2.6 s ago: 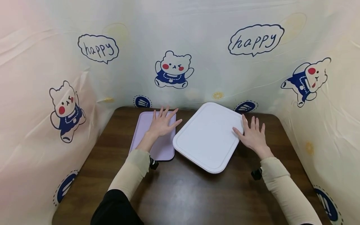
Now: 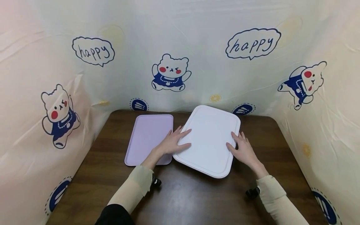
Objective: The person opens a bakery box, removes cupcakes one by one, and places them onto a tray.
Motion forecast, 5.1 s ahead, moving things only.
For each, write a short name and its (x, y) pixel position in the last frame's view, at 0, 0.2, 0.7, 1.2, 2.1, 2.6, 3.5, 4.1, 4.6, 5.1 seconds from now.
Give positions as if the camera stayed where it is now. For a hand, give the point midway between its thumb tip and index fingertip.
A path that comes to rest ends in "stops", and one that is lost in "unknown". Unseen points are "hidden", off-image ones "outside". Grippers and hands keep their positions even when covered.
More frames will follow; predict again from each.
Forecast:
white box lid: (208, 141) (207, 140) (207, 138) (206, 137) (206, 136) (209, 134) (239, 138) (258, 140) (265, 146) (263, 147)
right hand: (225, 138) (223, 136) (220, 133) (218, 130) (219, 136) (222, 135) (252, 137) (274, 137) (281, 143) (282, 143)

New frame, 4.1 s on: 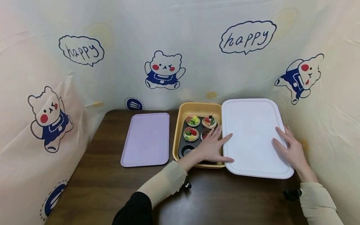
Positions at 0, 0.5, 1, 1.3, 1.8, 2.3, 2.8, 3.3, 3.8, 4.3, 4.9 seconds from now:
white box lid: (255, 137) (261, 143) (260, 144) (257, 148) stops
left hand: (228, 146) (233, 150) (234, 153) (239, 171) (236, 175) (236, 174) (242, 169) (222, 144) (207, 135) (196, 127) (194, 121)
right hand: (271, 133) (278, 139) (279, 139) (277, 141) (273, 145) (271, 146) (264, 144) (249, 135) (233, 136) (224, 141) (218, 148)

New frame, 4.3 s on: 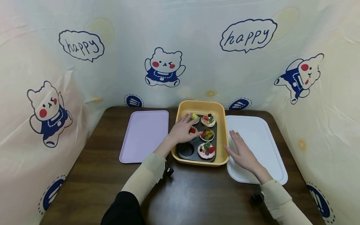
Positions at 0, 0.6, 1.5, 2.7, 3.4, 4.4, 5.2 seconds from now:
cupcake with green and yellow fruit: (193, 117) (193, 117) (195, 119) (194, 118) (194, 117) (179, 108) (168, 108)
left hand: (196, 125) (193, 119) (194, 118) (189, 120) (190, 119) (177, 108) (165, 107)
right hand: (223, 139) (216, 147) unknown

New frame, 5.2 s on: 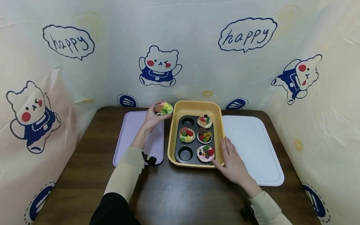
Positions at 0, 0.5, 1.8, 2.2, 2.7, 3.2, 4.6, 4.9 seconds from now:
cupcake with green and yellow fruit: (164, 109) (158, 111) (156, 115) stops
left hand: (161, 108) (155, 111) (151, 114) (152, 114) (151, 114) (149, 113) (185, 131) (189, 133)

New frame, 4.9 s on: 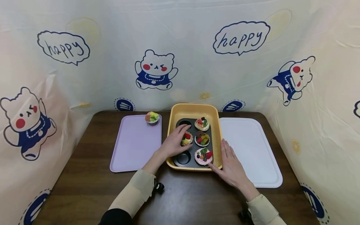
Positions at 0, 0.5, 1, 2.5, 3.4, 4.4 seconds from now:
cupcake with strawberry and yellow fruit: (186, 138) (186, 138) (185, 139) (183, 133) (172, 126) (134, 127)
left hand: (186, 136) (182, 137) (181, 140) (180, 133) (168, 125) (131, 125)

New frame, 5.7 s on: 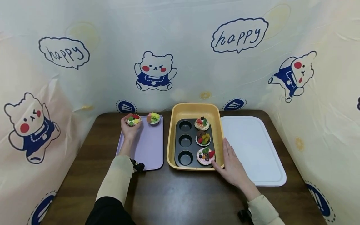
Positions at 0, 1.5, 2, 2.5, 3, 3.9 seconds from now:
left hand: (129, 119) (127, 114) (150, 113) (172, 117) (180, 118) (195, 121)

